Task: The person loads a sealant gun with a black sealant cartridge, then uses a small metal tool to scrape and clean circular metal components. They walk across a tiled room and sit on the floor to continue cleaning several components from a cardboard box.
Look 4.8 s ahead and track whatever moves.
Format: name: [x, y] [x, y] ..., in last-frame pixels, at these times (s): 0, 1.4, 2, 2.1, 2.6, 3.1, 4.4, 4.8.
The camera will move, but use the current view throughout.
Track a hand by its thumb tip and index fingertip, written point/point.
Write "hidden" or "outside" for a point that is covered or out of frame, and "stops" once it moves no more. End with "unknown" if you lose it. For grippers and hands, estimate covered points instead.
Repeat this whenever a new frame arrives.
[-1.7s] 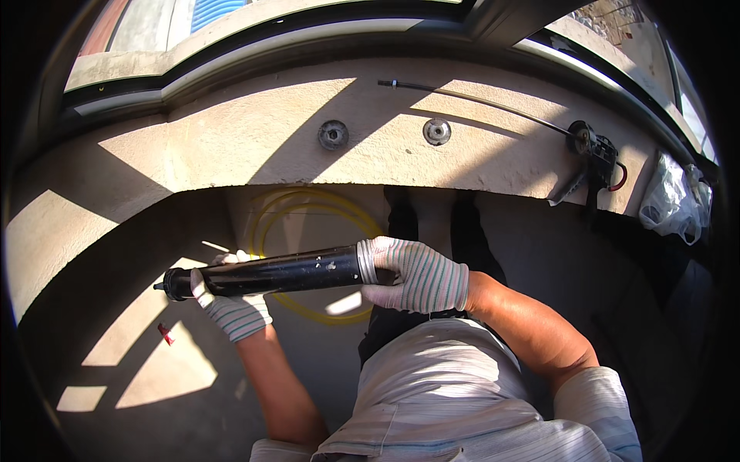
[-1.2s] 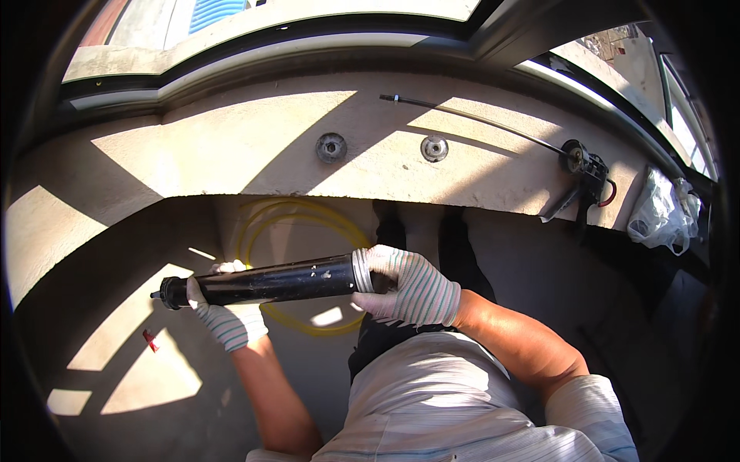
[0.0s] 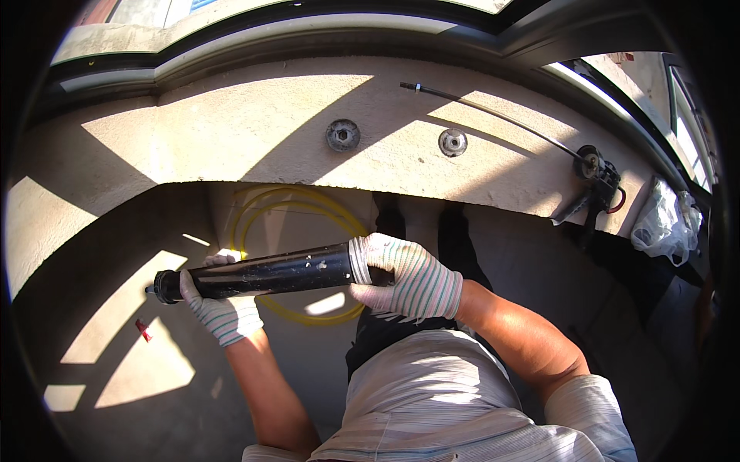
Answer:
larger plunger disc with hex hole: [342, 135] [342, 135] [343, 125] [343, 126] [342, 143] [348, 170] [368, 167] [385, 138]
left hand: [182, 272]/[213, 262] [190, 277]/[209, 267] [185, 268]/[204, 259] [186, 264]/[206, 256] [182, 261]/[205, 252] [179, 260]/[204, 247] [186, 258]/[210, 248] [197, 254]/[209, 252]
right hand: [358, 293]/[355, 272] [363, 171]/[365, 125] [354, 149]/[349, 104] [353, 149]/[349, 105] [342, 167]/[353, 124] [342, 205]/[352, 142] [364, 201]/[379, 145] [384, 160]/[394, 121]

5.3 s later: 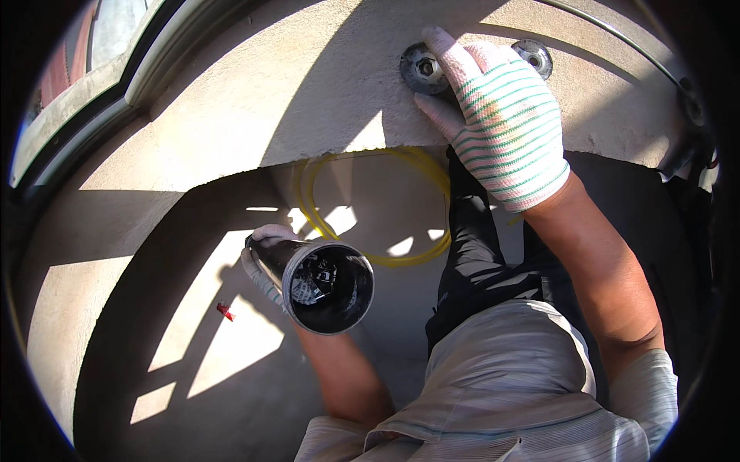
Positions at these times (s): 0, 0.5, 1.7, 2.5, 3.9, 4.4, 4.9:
black sealant gun barrel: [301, 273] [300, 251] [256, 280] [263, 262] [263, 266] [263, 261] [267, 262]
white and black sealant cartridge: [314, 278] hidden [409, 210] [399, 257] [392, 276] [397, 253] [403, 260]
left hand: [245, 250]/[253, 242] [234, 255]/[249, 240] [152, 335]/[166, 299] [209, 278]/[218, 257] stops
right hand: [434, 97]/[429, 34] [455, 148]/[446, 81] [424, 170]/[405, 182] [426, 304]/[384, 212] [462, 270]/[391, 224] [421, 287]/[399, 210] [443, 277]/[417, 218]

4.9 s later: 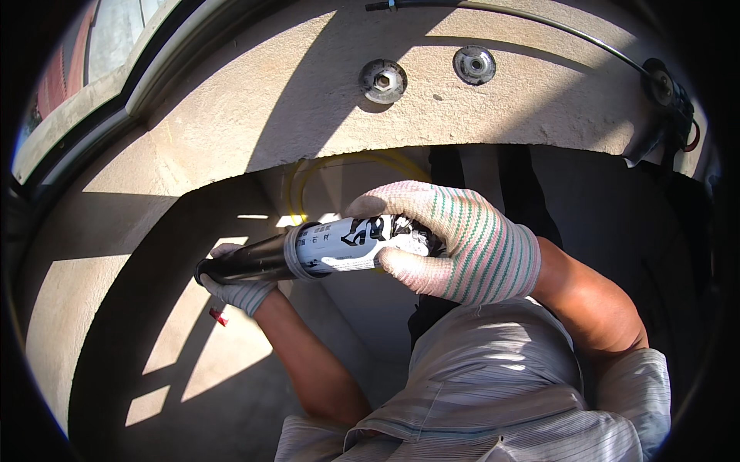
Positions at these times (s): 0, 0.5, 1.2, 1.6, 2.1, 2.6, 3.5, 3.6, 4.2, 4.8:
black sealant gun barrel: [254, 261] [253, 261] [250, 262] [251, 259] [266, 249] [301, 238] [308, 244] [308, 245] [300, 252] [300, 277]
white and black sealant cartridge: [356, 243] [363, 238] [365, 232] [365, 229] [372, 211] [357, 213] hidden hidden hidden hidden
left hand: [202, 273]/[211, 257] [202, 271]/[210, 257] [202, 273]/[204, 259] [200, 269]/[207, 255] [190, 267]/[201, 249] [224, 248]/[244, 228] [235, 246]/[257, 231] [234, 246]/[257, 231] [232, 238]/[257, 222] [252, 231]/[261, 227]
right hand: [392, 257]/[367, 207] [421, 248]/[379, 197] [438, 235]/[384, 185] [430, 231]/[387, 187] [389, 218]/[372, 168] [354, 265]/[341, 161] [373, 279]/[389, 263] [373, 280]/[392, 263] [377, 314]/[383, 290] [340, 379]/[317, 334]

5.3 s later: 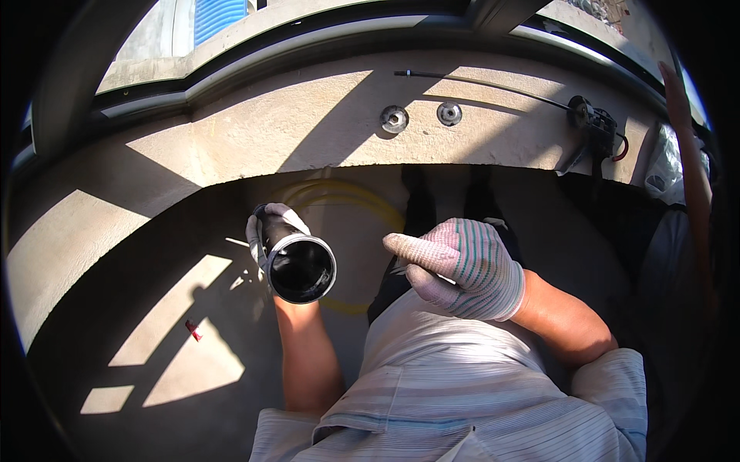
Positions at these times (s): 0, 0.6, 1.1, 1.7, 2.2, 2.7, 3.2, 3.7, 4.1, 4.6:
black sealant gun barrel: [289, 252] [269, 250] [303, 251] [351, 250] [328, 208] [303, 155] [286, 146] [285, 155] [282, 159] [280, 143]
left hand: [256, 223]/[261, 215] [253, 217]/[258, 215] [294, 223]/[296, 216] [310, 229]/[325, 225] [264, 178]/[282, 179] [261, 136]/[268, 148] [266, 123]/[255, 148] [271, 141]/[256, 161] [306, 144]/[286, 167] [303, 127]/[286, 152]
right hand: [413, 273]/[392, 242] [420, 258]/[404, 230] [360, 316]/[314, 239] [358, 287]/[382, 228] [445, 237]/[458, 207] [498, 213]/[503, 208] [507, 191]/[511, 187] [561, 149]/[571, 135] [584, 137]/[601, 108] [580, 133]/[586, 93]

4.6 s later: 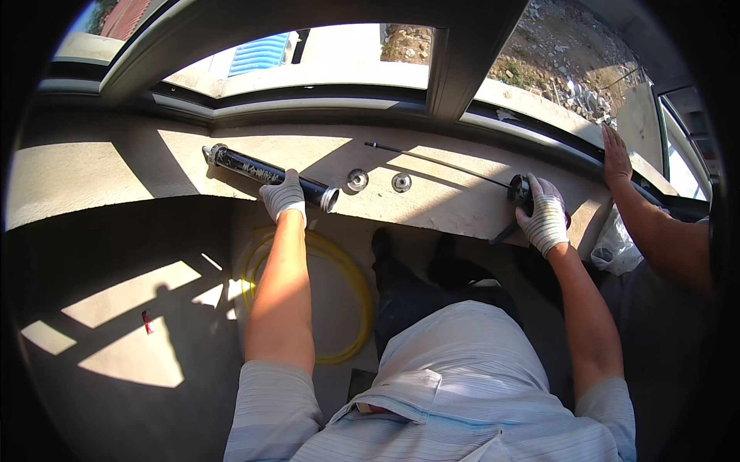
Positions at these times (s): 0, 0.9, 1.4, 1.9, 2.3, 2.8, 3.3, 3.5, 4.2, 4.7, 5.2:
larger plunger disc with hex hole: [357, 179] [357, 179] [357, 179] [357, 179] [357, 179] [357, 179] [357, 179] [357, 179] [359, 179] [360, 179] [378, 180]
smaller metal washer disc: [401, 181] [401, 181] [401, 181] [401, 181] [401, 181] [402, 183] [408, 195] [414, 196] [419, 194] [422, 205] [419, 197]
left hand: [292, 170]/[275, 187] [312, 226]/[314, 235] [326, 263]/[327, 265] [380, 212]/[373, 206] [401, 193]/[386, 178] [410, 188]/[389, 175] [410, 199]/[402, 195] [412, 209]/[410, 199] [378, 193]/[369, 172] [365, 186]/[356, 165] [385, 198]/[376, 169]
right hand: [523, 210]/[532, 174] [519, 208]/[528, 176] [520, 208]/[534, 179] [492, 243]/[505, 224] [455, 265]/[460, 255] [470, 269]/[474, 257] [434, 218]/[438, 212] [421, 208]/[425, 208] stops

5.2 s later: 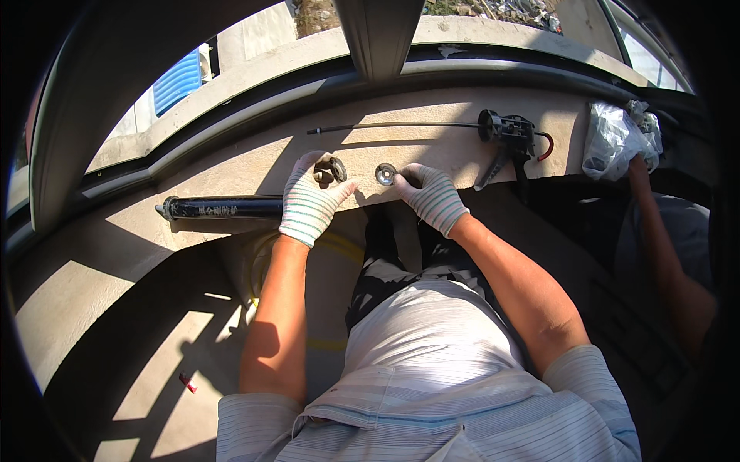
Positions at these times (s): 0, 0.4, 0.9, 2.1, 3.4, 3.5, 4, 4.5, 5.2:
larger plunger disc with hex hole: [336, 170] [344, 176] [348, 181] [344, 192] [284, 218] [283, 221] [302, 233] [315, 245] [430, 302]
smaller metal washer disc: [386, 173] [368, 173] [361, 184] hidden hidden hidden hidden hidden hidden
sealant gun handle with push rod: [508, 131] [508, 131] [508, 131] [508, 131] [524, 172] [525, 177] [535, 186] [556, 188] [519, 221]
left hand: [351, 183]/[330, 158] [359, 190]/[340, 168] [363, 193]/[351, 174] [357, 199]/[349, 179] [286, 232]/[293, 193] [287, 239]/[294, 194] [321, 263]/[314, 207] [343, 272]/[321, 219] [454, 326]/[447, 234]
right hand: [397, 180]/[398, 182] [381, 185]/[386, 181] [378, 203]/[379, 194] [420, 180]/[418, 147] [501, 176]/[504, 166] [502, 180]/[507, 170] [515, 191]/[520, 179] [535, 195]/[537, 181] [502, 219]/[505, 217]

